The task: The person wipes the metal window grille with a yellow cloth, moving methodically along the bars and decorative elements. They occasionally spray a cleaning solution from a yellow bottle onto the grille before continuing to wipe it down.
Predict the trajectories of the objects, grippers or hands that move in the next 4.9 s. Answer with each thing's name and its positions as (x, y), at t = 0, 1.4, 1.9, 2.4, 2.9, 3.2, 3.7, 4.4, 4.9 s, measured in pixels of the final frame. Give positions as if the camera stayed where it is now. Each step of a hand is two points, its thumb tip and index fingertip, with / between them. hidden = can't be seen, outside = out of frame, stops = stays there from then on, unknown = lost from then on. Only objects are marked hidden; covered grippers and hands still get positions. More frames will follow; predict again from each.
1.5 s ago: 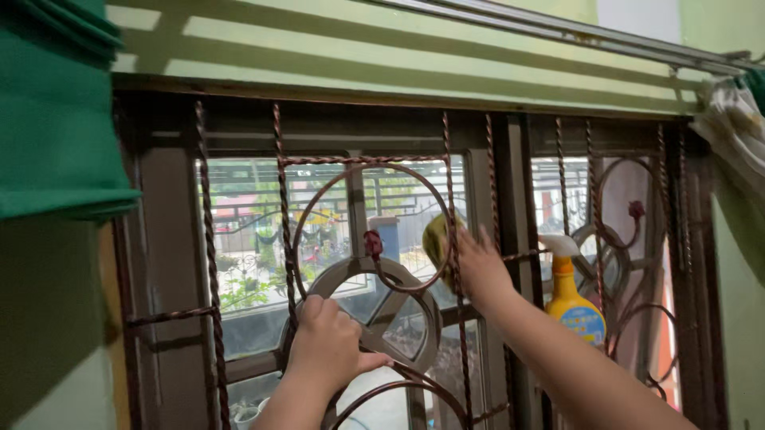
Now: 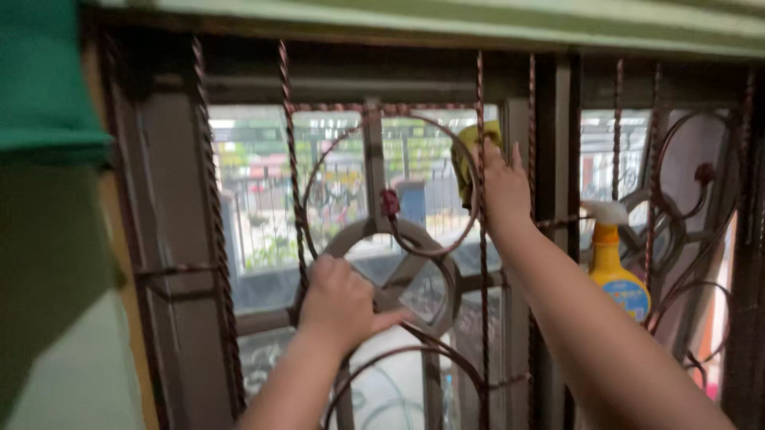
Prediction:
yellow cloth with dark trim: (473, 155) (443, 196) (458, 164) (458, 159) (462, 216) (462, 186) (445, 202) (454, 198) (463, 165)
left hand: (402, 320)/(352, 298) (306, 226)/(310, 163) (306, 227)/(308, 163) (307, 233)/(313, 172) (309, 234)/(314, 170) (325, 260)/(334, 197) (303, 214)/(305, 146) (307, 196)/(306, 127) (316, 234)/(320, 175)
right hand: (483, 173)/(483, 151) (458, 229)/(456, 197) (459, 203)/(462, 158) (462, 187)/(458, 151) (475, 245)/(467, 212) (465, 217)/(464, 190) (474, 229)/(455, 200) (472, 229)/(463, 200) (467, 207)/(465, 166)

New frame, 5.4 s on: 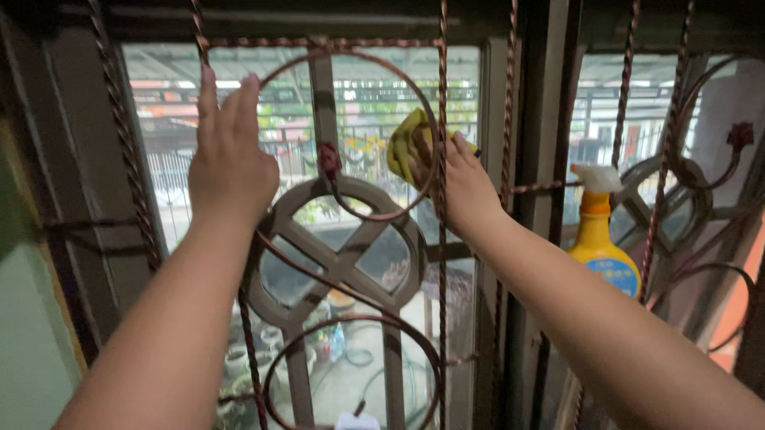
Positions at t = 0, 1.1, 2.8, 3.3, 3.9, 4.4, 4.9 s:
yellow cloth with dark trim: (418, 148) (378, 78) (452, 232) (443, 286) (444, 311) (543, 411) (464, 406)
left hand: (246, 154)/(249, 79) (253, 155)/(249, 81) (249, 153)/(243, 132) unknown
right hand: (438, 187)/(415, 151) (391, 99)/(374, 83) (453, 266)/(449, 237) (454, 320)/(442, 291) (457, 342)/(445, 310) (532, 427)/(542, 414) (461, 404)/(475, 395)

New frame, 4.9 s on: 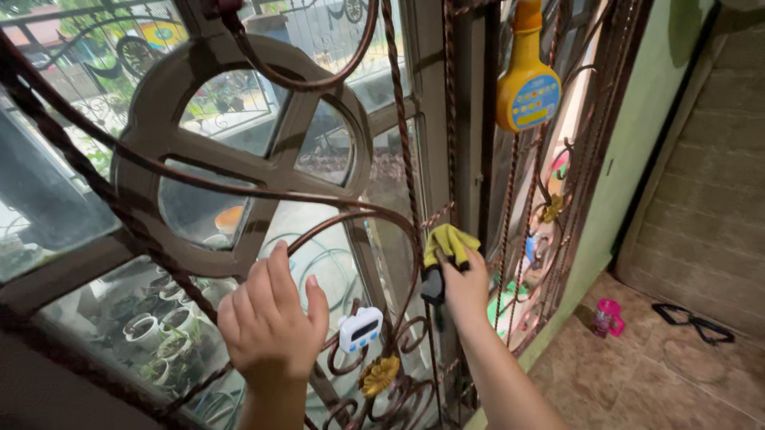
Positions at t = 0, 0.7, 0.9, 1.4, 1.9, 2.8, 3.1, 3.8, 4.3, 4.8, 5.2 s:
yellow cloth with dark trim: (446, 254) (409, 195) (401, 221) (423, 293) (407, 264) (416, 259) (422, 302) (410, 317) (376, 230) (415, 295) (406, 219)
left hand: (302, 275)/(276, 245) (318, 272)/(289, 242) (320, 271)/(289, 243) (315, 272)/(289, 241) (317, 272)/(292, 246) (347, 349)/(324, 332) (344, 347)/(322, 333) (344, 337)/(321, 326) (345, 344)/(324, 333) (340, 351)/(324, 333) (339, 345)/(321, 329)
right hand: (444, 254)/(450, 243) (414, 201)/(402, 192) (406, 230)/(399, 217) (422, 294)/(418, 280) (413, 263)/(411, 252) (421, 277)/(419, 251) (422, 301)/(418, 285) (412, 313)/(404, 306) (403, 221)/(390, 227) (429, 291)/(416, 286) (423, 225)/(415, 214)

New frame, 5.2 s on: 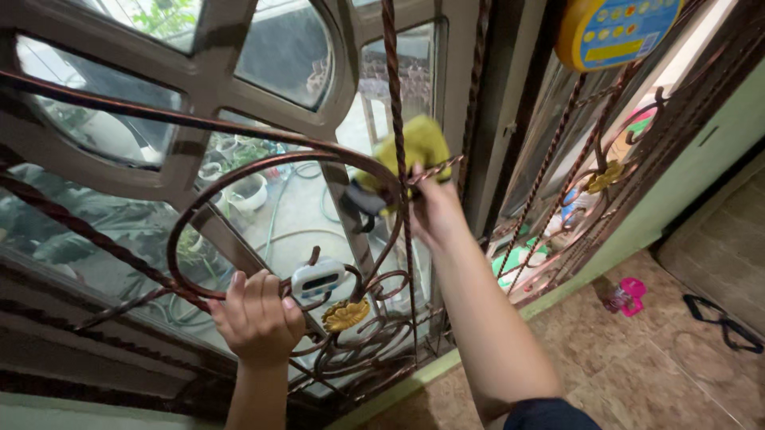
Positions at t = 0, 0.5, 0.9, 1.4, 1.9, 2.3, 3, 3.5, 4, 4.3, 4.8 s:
yellow cloth with dark trim: (400, 165) (412, 269) (415, 263) (360, 234) (275, 182) (317, 217) (377, 227) (367, 149) (341, 180) (241, 200) (205, 167)
left hand: (286, 299)/(272, 277) (283, 304)/(269, 282) (285, 303)/(275, 281) (299, 306)/(286, 285) (290, 306)/(273, 283) (295, 306)/(279, 279) (289, 310)/(268, 287) (131, 299)/(87, 271) (52, 293)/(51, 269) (40, 309)/outside (28, 312)/outside
right hand: (419, 176)/(414, 161) (414, 262)/(415, 250) (425, 271)/(425, 254) (357, 263)/(345, 229) (264, 221)/(234, 178) (322, 244)/(307, 218) (377, 245)/(377, 222) (324, 204)/(332, 171) (309, 214)/(323, 177) (210, 237)/(210, 188) (191, 219)/(150, 161)

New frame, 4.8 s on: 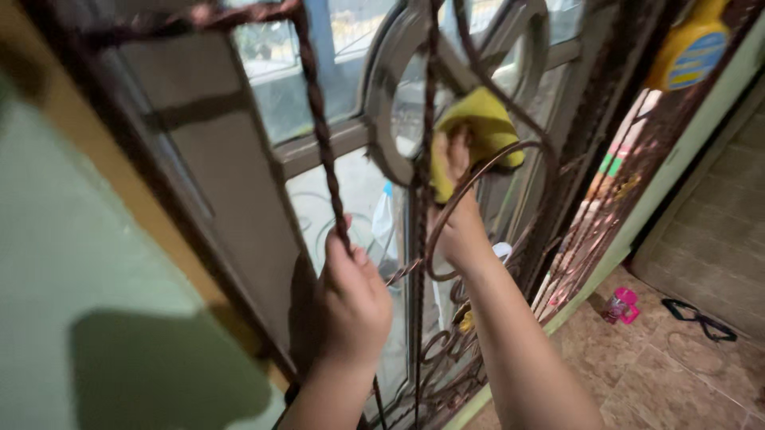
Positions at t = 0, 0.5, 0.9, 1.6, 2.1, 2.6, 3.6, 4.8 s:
yellow cloth with dark trim: (476, 139) (481, 135) (519, 65) (520, 91) (519, 78) (496, 149) (502, 171) (545, 225)
left hand: (359, 249)/(342, 220) (358, 250)/(340, 222) (353, 249)/(335, 221) (347, 258)/(326, 232) (446, 235)/(421, 210) (424, 219)/(418, 200) (418, 211)/(409, 223) (431, 222)/(421, 234)
right hand: (428, 189)/(440, 134) (427, 177)/(461, 125) (458, 104)/(516, 49) (461, 131)/(504, 77) (467, 139)/(506, 68) (490, 195)/(483, 161) (493, 213)/(486, 168) (575, 210)/(548, 205)

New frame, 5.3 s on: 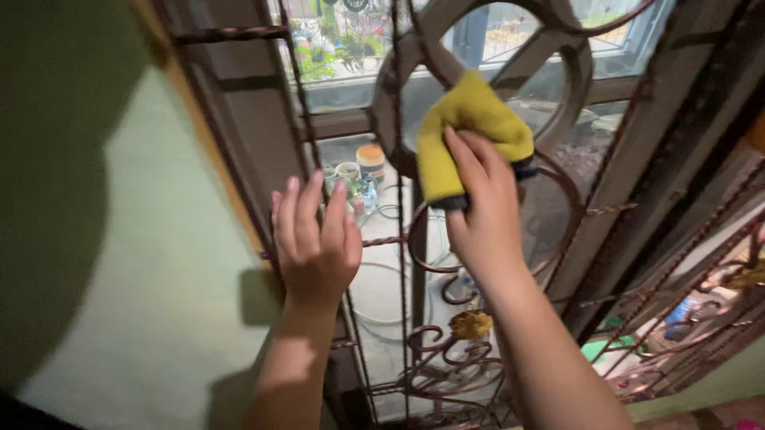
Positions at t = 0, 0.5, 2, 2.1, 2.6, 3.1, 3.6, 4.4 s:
yellow cloth with dark trim: (473, 137) (411, 120) (436, 106) (429, 74) (470, 100) (448, 69) (407, 84) (375, 124)
left hand: (349, 213)/(343, 185) (358, 202)/(365, 163) (348, 214)/(356, 176) (347, 213)/(355, 176) (347, 212)/(357, 180) (352, 214)/(359, 182) (351, 214)/(352, 179) (346, 211)/(349, 179)
right hand: (471, 205)/(463, 149) (412, 162)/(404, 109) (414, 130)/(430, 101) (404, 111)/(426, 76) (465, 151)/(468, 87) (436, 136)/(428, 79) (400, 145)/(380, 99) (402, 171)/(353, 135)

